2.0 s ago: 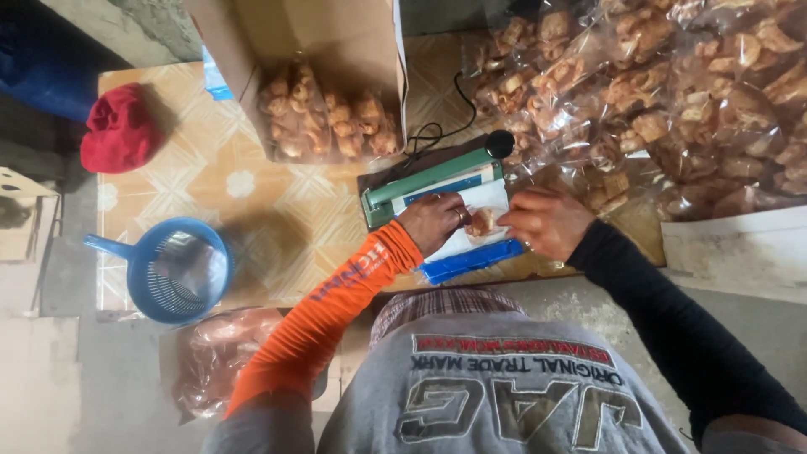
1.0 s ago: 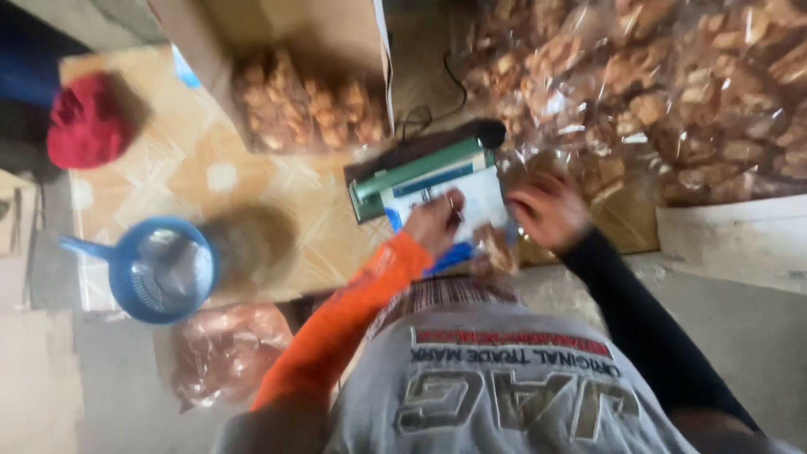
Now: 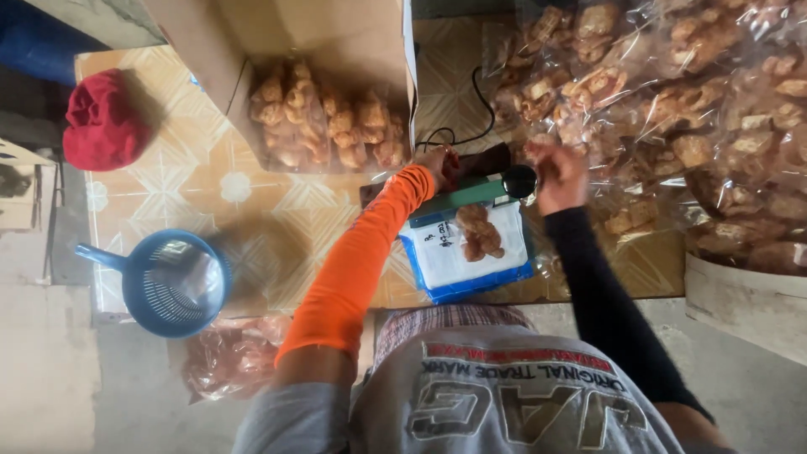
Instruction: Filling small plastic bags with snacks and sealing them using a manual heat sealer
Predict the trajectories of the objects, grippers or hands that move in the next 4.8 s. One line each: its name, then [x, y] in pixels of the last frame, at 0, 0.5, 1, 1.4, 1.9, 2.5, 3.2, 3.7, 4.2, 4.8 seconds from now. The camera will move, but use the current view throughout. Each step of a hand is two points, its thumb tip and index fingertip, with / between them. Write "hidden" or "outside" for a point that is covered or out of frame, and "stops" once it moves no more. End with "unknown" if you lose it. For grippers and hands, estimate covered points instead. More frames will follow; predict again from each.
green manual heat sealer: [459, 195] [440, 206] [425, 197] [431, 201] stops
small clear bag of snacks: hidden hidden [271, 119] [281, 140] [434, 306] [466, 295] [471, 265] [471, 271] [471, 261] [465, 232]
left hand: [464, 180]/[462, 167] [459, 165]/[448, 155] [308, 121]/[294, 98] [300, 97]/[297, 84] [437, 307]/[460, 285] [462, 307]/[495, 238] [465, 276]/[478, 218] [468, 254]/[456, 260] [450, 224]/[447, 224] [445, 158]/[448, 163]
right hand: [529, 156]/[525, 151] [496, 166]/[487, 156] [495, 152]/[484, 141] [489, 144]/[487, 130] [474, 235]/[474, 208] [521, 228]/[496, 217] [489, 240]/[501, 238] [494, 252]/[499, 255] [489, 222]/[491, 226] [488, 195]/[483, 195]

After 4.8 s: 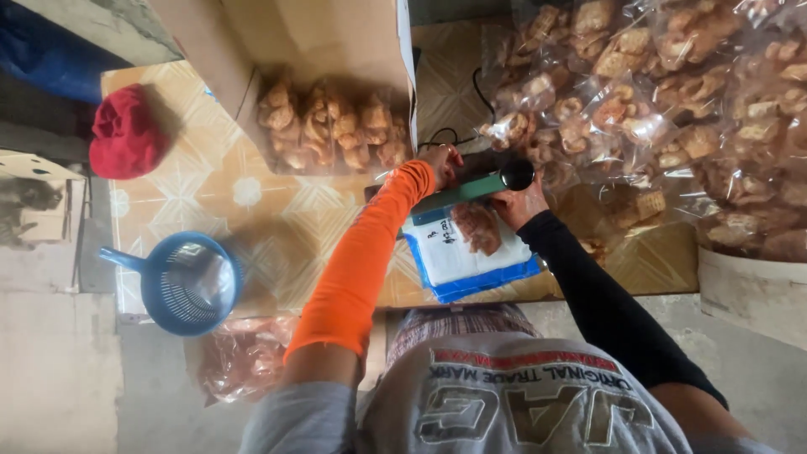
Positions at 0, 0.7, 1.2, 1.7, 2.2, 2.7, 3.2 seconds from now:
green manual heat sealer: [455, 195] [450, 195] [435, 191] [436, 205] stops
small clear bag of snacks: hidden hidden [324, 123] [369, 170] [463, 280] [468, 230] [494, 225]
left hand: [456, 157]/[458, 162] [461, 182]/[457, 155] [343, 143]/[322, 116] [340, 134]/[338, 136] [442, 277]/[483, 268] [468, 291]/[487, 222] [479, 284]/[508, 206]
right hand: [499, 191]/[494, 191] [502, 159]/[496, 155] [499, 147]/[488, 142] [517, 130]/[510, 123] [482, 218]/[492, 185] [533, 223]/[493, 217] [542, 229]/[530, 223]

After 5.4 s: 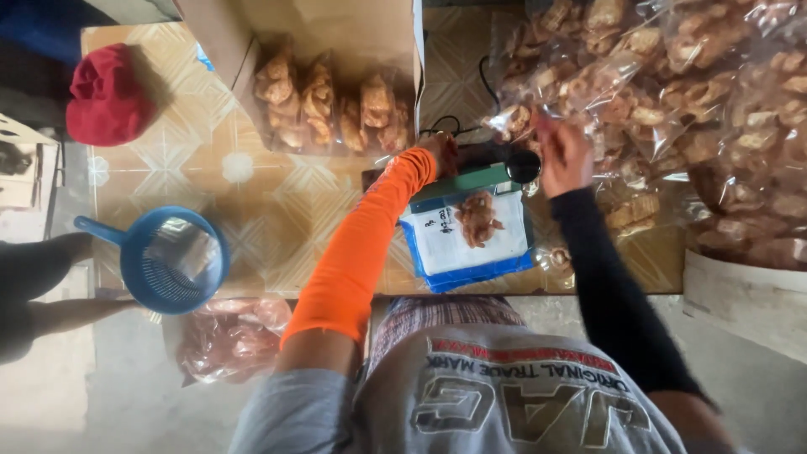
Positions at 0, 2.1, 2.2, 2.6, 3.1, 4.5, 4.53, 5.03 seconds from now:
green manual heat sealer: [459, 184] [441, 189] [441, 189] [441, 189] [441, 189] [441, 189] [441, 189] [454, 180]
small clear bag of snacks: [477, 218] [553, 207] [662, 130] hidden hidden hidden hidden hidden
small clear bag of snacks: hidden [413, 297] [430, 260] [488, 261] [481, 242] [477, 221] stops
left hand: [456, 175]/[455, 152] [437, 284]/[445, 257] [434, 288]/[439, 248] [490, 274]/[508, 214] [463, 236]/[456, 234] [463, 167]/[469, 155] [461, 168]/[467, 153] [466, 157]/[468, 155]
right hand: [534, 133]/[529, 132] [544, 213]/[534, 208] [614, 210]/[620, 165] [515, 262]/[516, 252] [509, 238]/[514, 240] [496, 180]/[485, 180] [503, 172]/[493, 169] [501, 145]/[489, 139]

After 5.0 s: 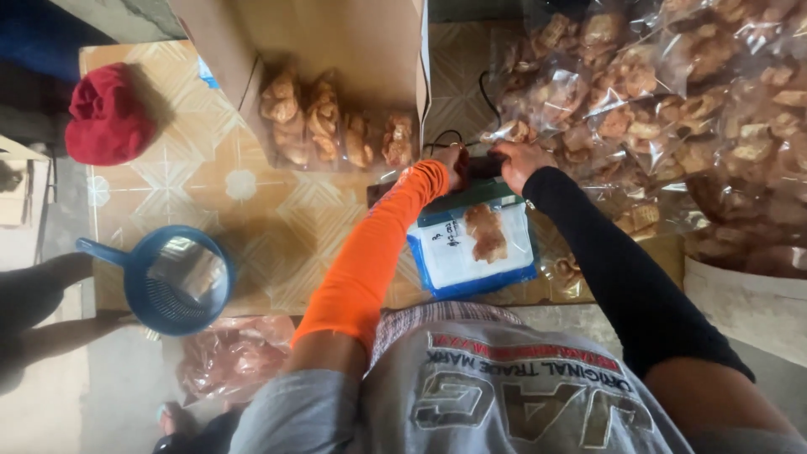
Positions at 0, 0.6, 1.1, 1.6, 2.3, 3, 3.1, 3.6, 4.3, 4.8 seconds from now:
green manual heat sealer: [462, 198] [439, 203] [440, 214] [456, 220] stops
small clear bag of snacks: hidden [277, 114] [283, 124] [436, 317] [496, 297] [494, 264] [496, 253] [499, 270] [505, 271] [484, 242]
left hand: [471, 174]/[473, 172] [304, 111]/[294, 104] [293, 102]/[284, 98] [448, 250]/[457, 265] [477, 317]/[503, 268] [483, 289]/[519, 216] [482, 281]/[507, 238] [496, 270]/[482, 271] [473, 228]/[476, 213] [454, 146]/[459, 155]
right hand: [505, 161]/[493, 154] [507, 155]/[495, 149] [505, 145]/[501, 135] [498, 233]/[484, 229] [554, 260]/[527, 254] [513, 261]/[522, 260] [515, 259]/[526, 258] [518, 266]/[521, 266] [518, 235]/[519, 239] [499, 210]/[490, 210]

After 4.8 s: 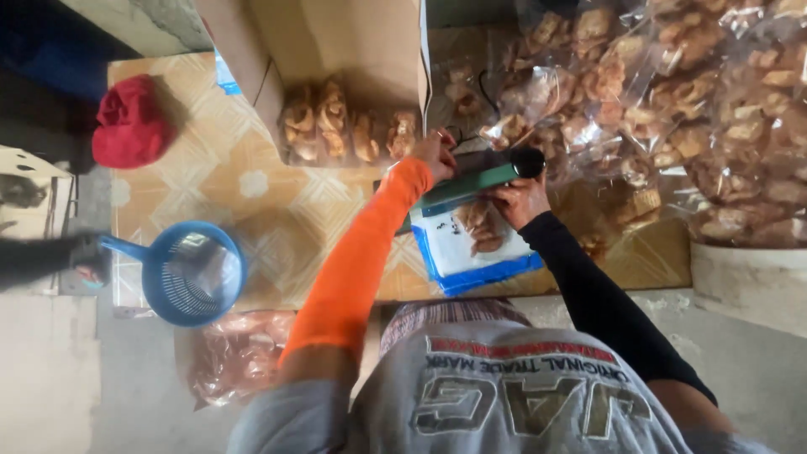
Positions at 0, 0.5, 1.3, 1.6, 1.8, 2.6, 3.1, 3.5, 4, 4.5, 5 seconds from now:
green manual heat sealer: [463, 188] [463, 183] [427, 193] [424, 200] [416, 193] [438, 215] stops
small clear bag of snacks: [478, 223] [474, 215] [474, 215] [474, 215] [474, 215] [510, 237] hidden hidden hidden hidden hidden
small clear bag of snacks: hidden hidden [277, 129] [276, 127] [299, 134] [423, 318] [478, 273] [468, 255] [471, 252] [475, 248] [485, 234]
left hand: [448, 136]/[453, 145] [459, 178]/[462, 160] [325, 152]/[308, 130] [315, 136]/[311, 135] [311, 127]/[300, 92] [416, 297]/[444, 287] [464, 296]/[478, 245] [471, 269]/[489, 194] [466, 244]/[454, 243] [464, 207]/[453, 210] [459, 157]/[455, 138]
right hand: [492, 195]/[483, 194] [505, 131]/[501, 115] [503, 150]/[491, 144] [499, 148]/[488, 143] [501, 135]/[497, 129] [503, 234]/[515, 222] [520, 226]/[501, 224] [491, 228]/[496, 228] [502, 242]/[505, 244] [489, 206]/[493, 211] [491, 192]/[484, 194]

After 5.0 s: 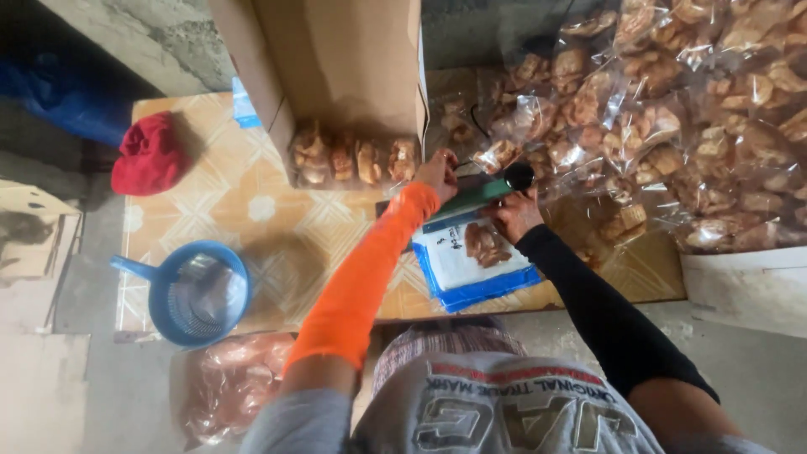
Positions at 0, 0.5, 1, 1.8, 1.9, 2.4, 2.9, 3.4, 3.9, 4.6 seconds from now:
green manual heat sealer: [462, 201] [470, 200] [449, 205] [440, 204] [446, 205] stops
small clear bag of snacks: [368, 163] [368, 163] [368, 163] [371, 175] [386, 205] [441, 296] [483, 228] [484, 226] [488, 247] [489, 244]
left hand: [458, 182]/[454, 165] [461, 184]/[463, 184] [455, 200]/[456, 179] [379, 157]/[373, 157] [376, 158]/[376, 170] [457, 263]/[469, 292] [477, 282]/[487, 221] [480, 264]/[493, 218] [474, 248]/[474, 240] [451, 169]/[456, 172]
right hand: [490, 211]/[482, 213] [533, 153]/[528, 139] [505, 192]/[499, 184] [495, 165]/[489, 158] [502, 156]/[492, 148] [477, 244]/[488, 209] [576, 177]/[557, 154] [500, 228]/[506, 228] [531, 243]/[525, 234] [494, 214]/[481, 212]

